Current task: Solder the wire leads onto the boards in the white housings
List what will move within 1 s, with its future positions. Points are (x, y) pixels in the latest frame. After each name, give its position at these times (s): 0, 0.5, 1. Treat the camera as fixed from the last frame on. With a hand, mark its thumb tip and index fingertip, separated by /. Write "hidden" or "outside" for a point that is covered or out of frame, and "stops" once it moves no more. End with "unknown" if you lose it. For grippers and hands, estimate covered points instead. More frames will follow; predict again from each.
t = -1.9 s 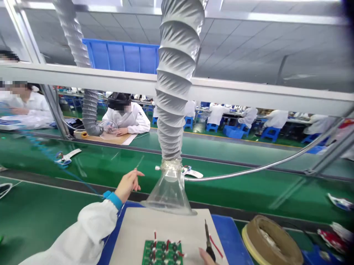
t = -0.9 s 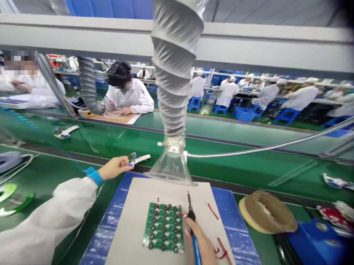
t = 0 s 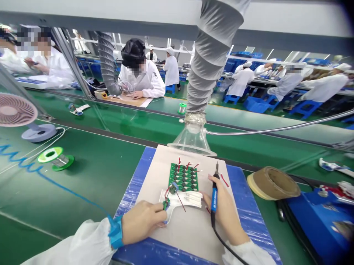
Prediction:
blue-handled soldering iron: (214, 196) (206, 214) (207, 210)
left hand: (164, 222)/(158, 225) (177, 222)/(176, 195) (173, 186)/(170, 186)
right hand: (207, 190)/(209, 178) (191, 207)/(200, 194) (194, 205)/(199, 194)

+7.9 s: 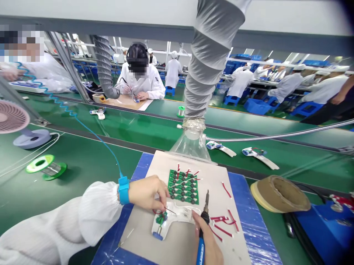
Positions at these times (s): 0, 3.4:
left hand: (166, 210)/(165, 216) (180, 209)/(180, 214)

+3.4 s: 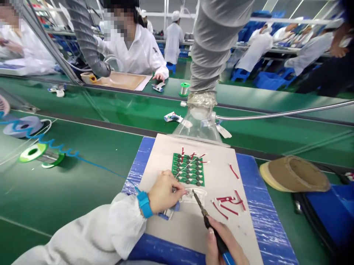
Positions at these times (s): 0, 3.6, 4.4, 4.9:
white housing with board and wire leads: (184, 197) (177, 90) stops
white housing with board and wire leads: (221, 129) (164, 118) (174, 195) (171, 194)
left hand: (185, 191)/(185, 196) (159, 118)/(157, 112) (158, 206)/(152, 186) (171, 186)/(167, 180)

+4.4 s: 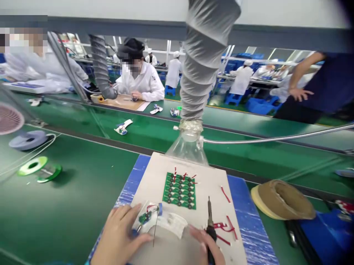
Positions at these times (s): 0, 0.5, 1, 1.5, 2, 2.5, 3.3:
blue-handled soldering iron: hidden (193, 241) (191, 245) (200, 248) (209, 253) (194, 258) (187, 259)
left hand: (146, 232)/(141, 209) (161, 209)/(157, 203) (161, 203)/(153, 198) (150, 205)/(154, 199) (146, 207)/(148, 215) (151, 206)/(148, 211) (151, 208)/(147, 212)

